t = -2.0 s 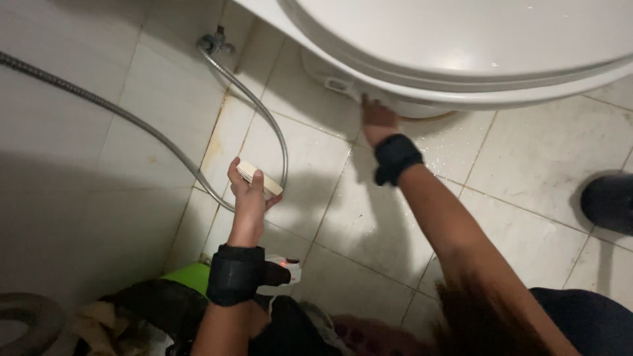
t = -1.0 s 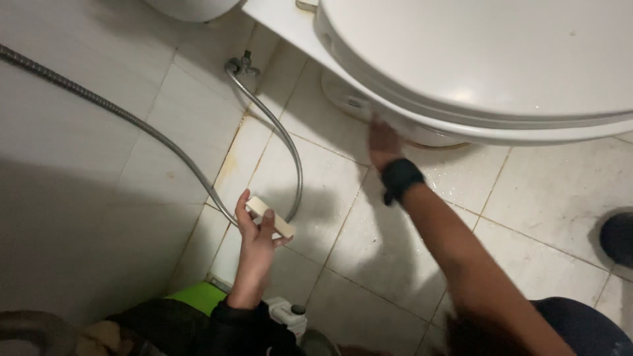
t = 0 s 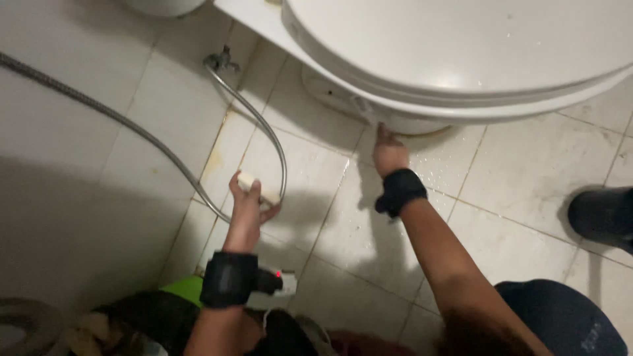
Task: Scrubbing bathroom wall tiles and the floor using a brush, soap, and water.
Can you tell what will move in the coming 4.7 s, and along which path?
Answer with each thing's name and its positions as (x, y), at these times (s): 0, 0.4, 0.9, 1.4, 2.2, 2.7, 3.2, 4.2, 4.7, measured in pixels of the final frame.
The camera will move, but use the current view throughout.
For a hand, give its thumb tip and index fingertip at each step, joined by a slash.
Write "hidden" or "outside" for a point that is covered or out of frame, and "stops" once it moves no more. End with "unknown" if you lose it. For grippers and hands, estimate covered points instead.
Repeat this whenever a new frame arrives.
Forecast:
white long-handled scrub brush: (372, 115) (310, 228) (299, 244) (339, 218) (318, 250) (427, 218) (486, 243) (513, 207) outside
cream bar of soap: (259, 189) (261, 192) (239, 196) (253, 192) (288, 182) (301, 173) (334, 175) (334, 171) (353, 174)
left hand: (256, 184)/(240, 173) (246, 180)/(258, 186) (227, 181)/(241, 184) (246, 176)/(253, 183) (289, 171)/(289, 183) (311, 166)/(311, 175) (343, 165)/(342, 159) (343, 159)/(343, 161) (360, 164)/(359, 155)
right hand: (378, 142)/(378, 122) (330, 238)/(326, 218) (323, 251)/(315, 232) (351, 245)/(355, 228) (338, 268)/(337, 248) (416, 250)/(432, 241) (458, 261)/(476, 258) (498, 233)/(517, 220) outside

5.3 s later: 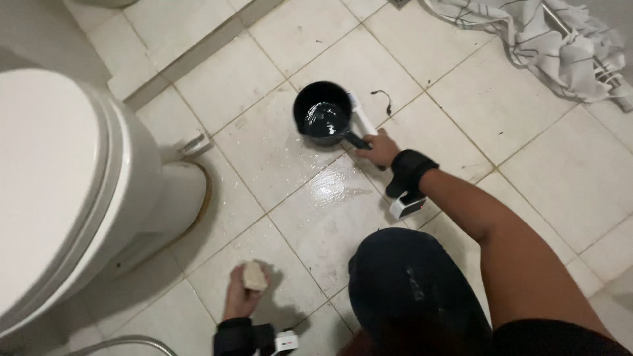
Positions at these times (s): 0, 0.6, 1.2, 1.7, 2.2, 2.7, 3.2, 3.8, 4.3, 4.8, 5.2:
white long-handled scrub brush: (364, 120) (318, 145) (313, 165) (414, 126) (394, 132) (360, 144) (341, 143) (290, 149) (264, 177) (278, 119) (312, 69)
cream bar of soap: (254, 276) (281, 223) (299, 230) (297, 244) (276, 259) (271, 269) (271, 266) (271, 269) (265, 270) (261, 273) (260, 278)
black water dipper: (323, 114) (301, 173) (302, 180) (373, 119) (405, 104) stops
left hand: (238, 265)/(254, 264) (275, 212)/(285, 206) (293, 214)/(302, 212) (296, 234)/(289, 231) (273, 248)/(266, 249) (266, 261)/(259, 260) (269, 258)/(261, 256) (269, 260)/(262, 257) (261, 260)/(253, 258) (258, 265)/(250, 263) (254, 268)/(246, 268)
right hand: (356, 153)/(363, 144) (355, 181)/(354, 177) (360, 197)/(360, 190) (404, 165)/(411, 162) (416, 170)/(421, 163) (378, 175)/(371, 154) (360, 170)/(353, 149) (315, 166)/(306, 145) (291, 180)/(277, 167) (298, 135)/(287, 118) (322, 89)/(317, 71)

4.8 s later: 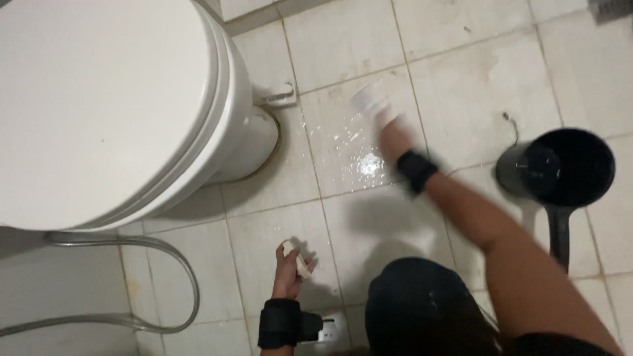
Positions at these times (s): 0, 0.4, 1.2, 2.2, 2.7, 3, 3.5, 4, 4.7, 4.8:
white long-handled scrub brush: (378, 110) (442, 66) (338, 115) (306, 67) (345, 64) (358, 93) (324, 143) (320, 193) (405, 222) (466, 210)
cream bar of soap: (297, 258) (294, 262) (319, 226) (300, 261) (301, 260) (300, 257) (300, 261) (303, 256) stops
left hand: (297, 250)/(290, 242) (293, 252)/(285, 245) (316, 212)/(308, 209) (296, 245)/(292, 242) (297, 245)/(295, 242) (295, 244)/(293, 240) (294, 249)/(295, 243) (297, 243)/(298, 238) (304, 235)/(306, 230) (303, 236)/(305, 231)
right hand: (391, 135)/(388, 112) (442, 94)/(447, 70) (365, 132)/(355, 111) (329, 74)/(325, 53) (359, 93)/(357, 69) (378, 124)/(373, 98) (354, 161)/(342, 141) (360, 201)/(344, 182) (450, 246)/(457, 219) (467, 246)/(474, 218)

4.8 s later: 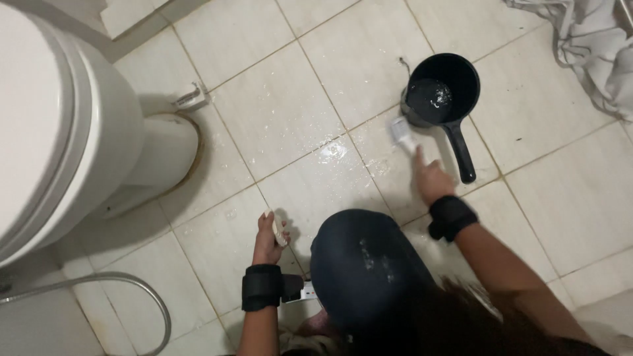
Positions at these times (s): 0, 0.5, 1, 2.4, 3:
white long-handled scrub brush: (408, 142) (420, 167) (390, 147) (463, 140) (472, 195)
cream bar of soap: (277, 229) (271, 225) (268, 217) (260, 207) (271, 221)
left hand: (271, 214)/(272, 211) (265, 208)/(269, 206) (262, 201)/(265, 201) (250, 194)/(255, 194) (256, 204)/(266, 210)
right hand: (418, 174)/(417, 147) (435, 200)/(433, 175) (403, 177)/(401, 154) (451, 160)/(460, 153) (348, 138)/(335, 122)

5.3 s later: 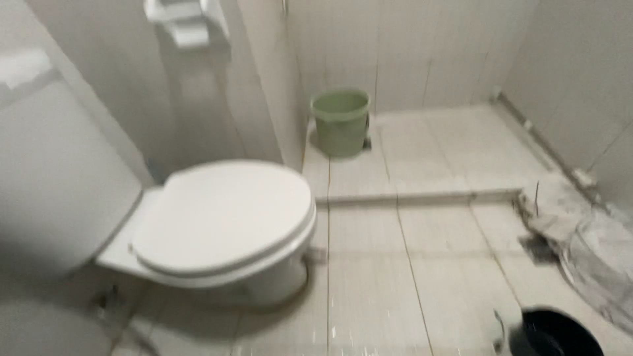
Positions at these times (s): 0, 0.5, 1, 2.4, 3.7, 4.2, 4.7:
white long-handled scrub brush: hidden hidden hidden outside outside (453, 345) (397, 296)
black water dipper: (552, 336) (552, 336) (552, 336) (552, 336) (552, 336) (524, 332) (539, 317)

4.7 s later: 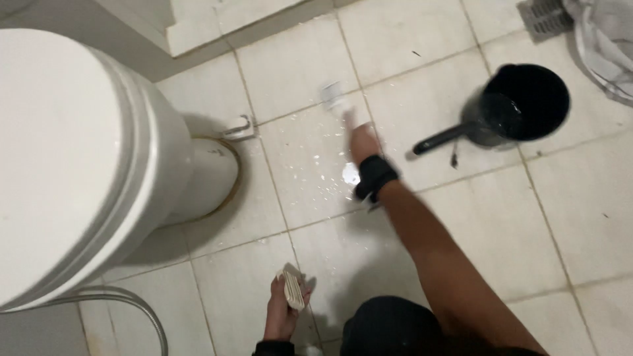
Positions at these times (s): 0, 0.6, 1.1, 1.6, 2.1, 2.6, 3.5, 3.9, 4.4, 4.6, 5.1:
white long-handled scrub brush: (339, 106) (368, 87) (466, 187) (503, 126) (518, 124) (381, 140) (365, 157) (407, 160) (431, 134) (325, 207) (234, 225)
cream bar of soap: (292, 290) (282, 292) (309, 272) (319, 266) (321, 275) (324, 274) (323, 266) (284, 262) (171, 299) (155, 308) (142, 317)
black water dipper: (520, 105) (520, 105) (520, 105) (545, 68) (510, 77) (340, 162) (339, 174) (353, 154) (353, 144) stops
left hand: (279, 278)/(287, 273) (267, 282)/(274, 275) (295, 259)/(307, 256) (303, 254)/(313, 250) (306, 263)/(311, 257) (329, 263)/(322, 262) (314, 255)/(311, 252) (270, 249)/(271, 246) (144, 300)/(161, 285) (126, 309)/(141, 294) (112, 322)/(131, 301)
right hand: (361, 137)/(355, 111) (370, 127)/(370, 99) (473, 214)/(474, 188) (478, 100)/(466, 112) (474, 125)/(474, 122) (388, 192)/(399, 174) (385, 213)/(393, 196) (402, 187)/(414, 195) (440, 168)/(441, 151) (355, 211)/(351, 195) (267, 219)/(252, 211)

